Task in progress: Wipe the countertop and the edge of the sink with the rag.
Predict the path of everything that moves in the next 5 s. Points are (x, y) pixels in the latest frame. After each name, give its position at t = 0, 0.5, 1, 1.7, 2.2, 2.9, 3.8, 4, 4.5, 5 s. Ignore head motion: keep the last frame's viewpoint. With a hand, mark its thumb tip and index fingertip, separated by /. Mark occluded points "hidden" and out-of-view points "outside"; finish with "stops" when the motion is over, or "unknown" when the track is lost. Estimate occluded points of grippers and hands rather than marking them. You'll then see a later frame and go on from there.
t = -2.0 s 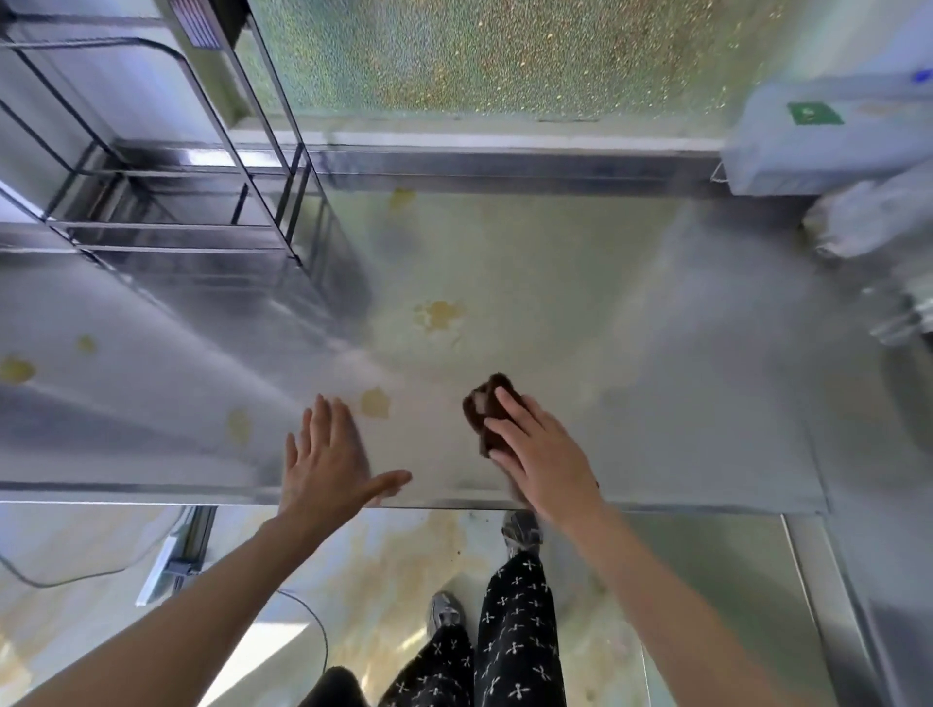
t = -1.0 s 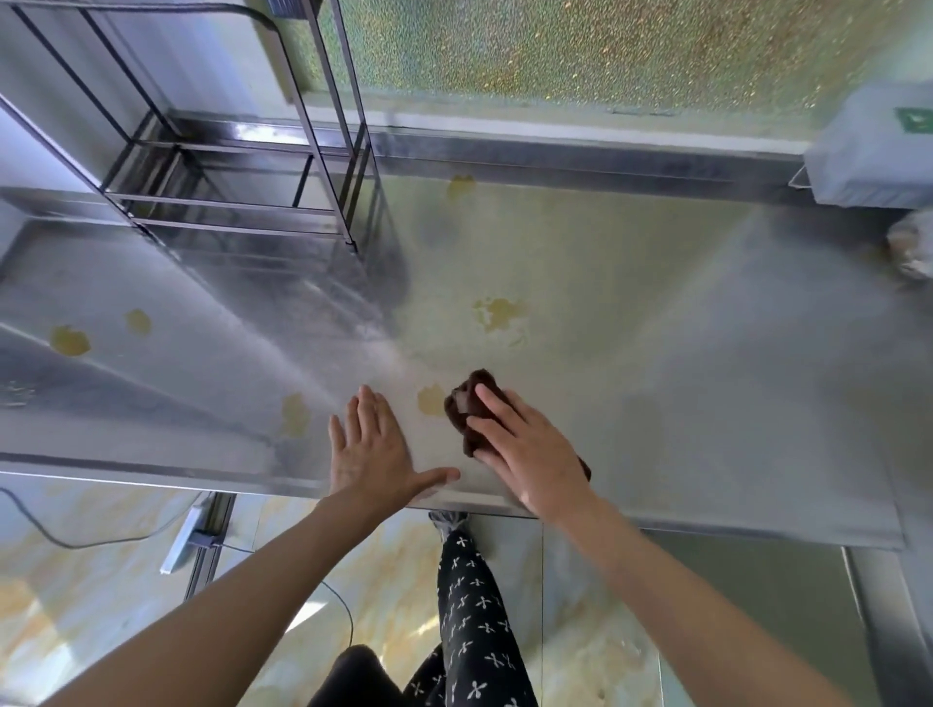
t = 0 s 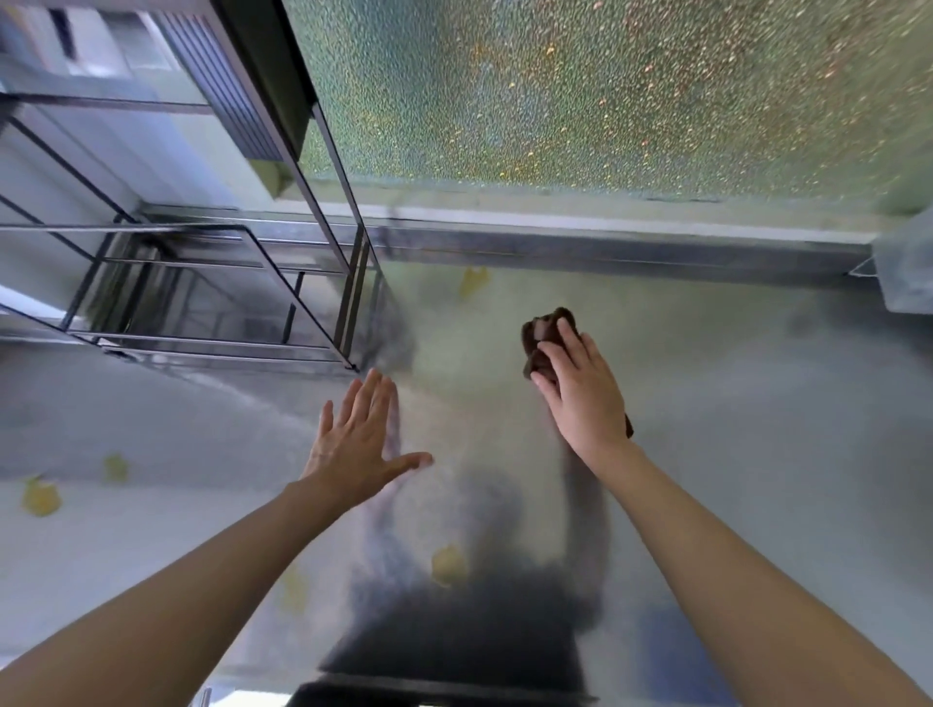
dark brown rag: (561, 359) (486, 367) (435, 368) (397, 402) (434, 378) (526, 535) (384, 447) (294, 571) (294, 436) (259, 531)
left hand: (441, 454)/(384, 370) (422, 456)/(370, 371) (367, 443)/(308, 381) (357, 461)/(302, 378) (327, 527)/(283, 432) outside/(251, 546) (187, 674)/(185, 521) (186, 667)/(178, 526) (200, 648)/(185, 528) (208, 637)/(185, 530)
right hand: (538, 374)/(546, 354) (470, 388)/(473, 369) (426, 392)/(422, 373) (389, 429)/(384, 413) (414, 403)/(415, 379) (501, 543)/(512, 512) (361, 464)/(369, 435) (269, 603)/(280, 567) (276, 464)/(287, 439) (253, 569)/(239, 545)

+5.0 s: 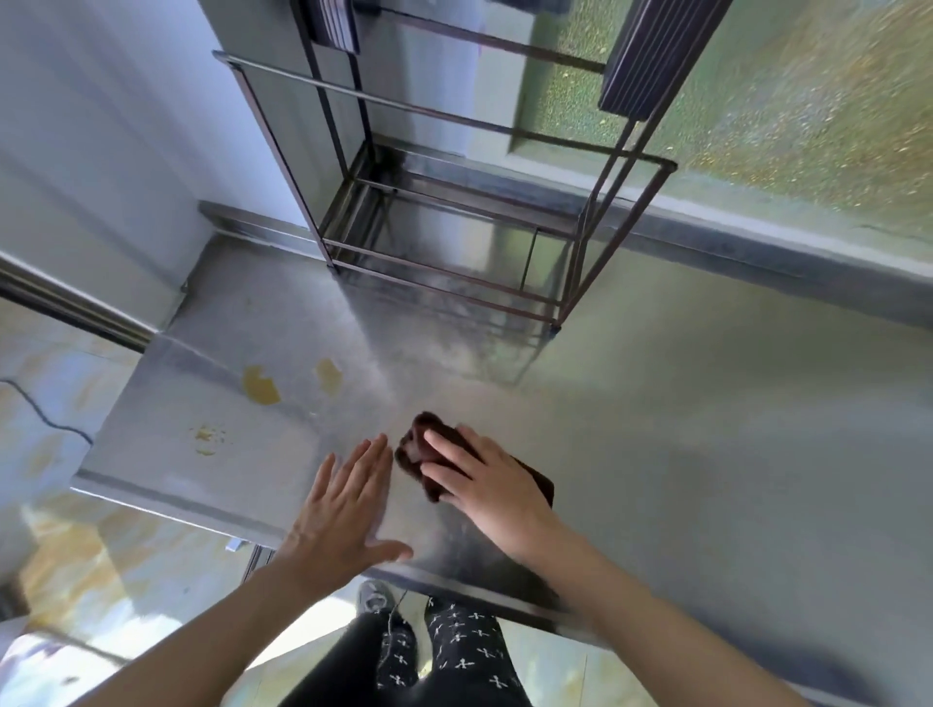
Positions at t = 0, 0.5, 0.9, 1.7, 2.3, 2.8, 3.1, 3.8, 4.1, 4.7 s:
dark brown rag: (449, 461) (456, 407) (418, 391) (419, 361) (248, 338) (206, 392) (223, 282) (234, 458) (294, 475) (209, 486)
left hand: (416, 544)/(383, 445) (402, 485)/(368, 423) (286, 453)/(269, 389) (148, 403)/(161, 359) (137, 432)/(152, 361) (115, 406)/(157, 359) (120, 412)/(153, 358) (84, 524)/(89, 412) (100, 527)/(88, 421) (123, 529)/(124, 426)
right hand: (443, 494)/(430, 469) (440, 440)/(436, 410) (400, 413)/(404, 395) (400, 368)/(413, 345) (233, 359)/(245, 344) (191, 415)/(197, 399) (216, 301)/(222, 283) (214, 486)/(226, 460) (269, 479)/(286, 455) (196, 515)/(194, 489)

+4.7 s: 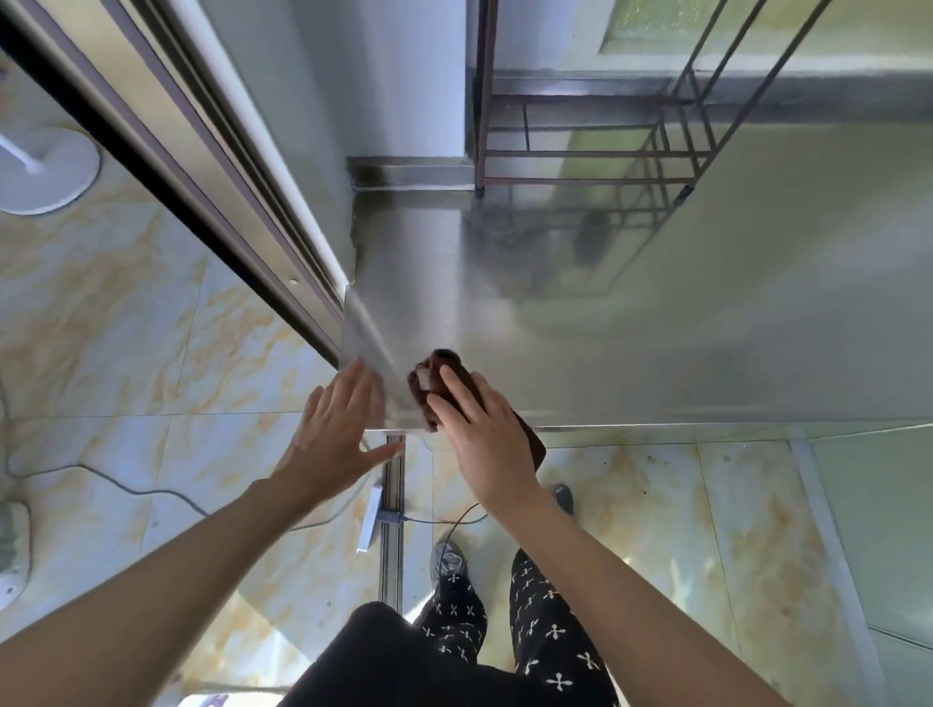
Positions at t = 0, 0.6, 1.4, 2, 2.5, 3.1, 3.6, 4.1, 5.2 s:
dark brown rag: (455, 396) (678, 374) outside outside hidden hidden outside outside hidden
left hand: (408, 444)/(374, 357) (634, 381)/(616, 319) outside outside unknown
right hand: (455, 423)/(440, 404) (655, 416)/(661, 375) outside outside unknown

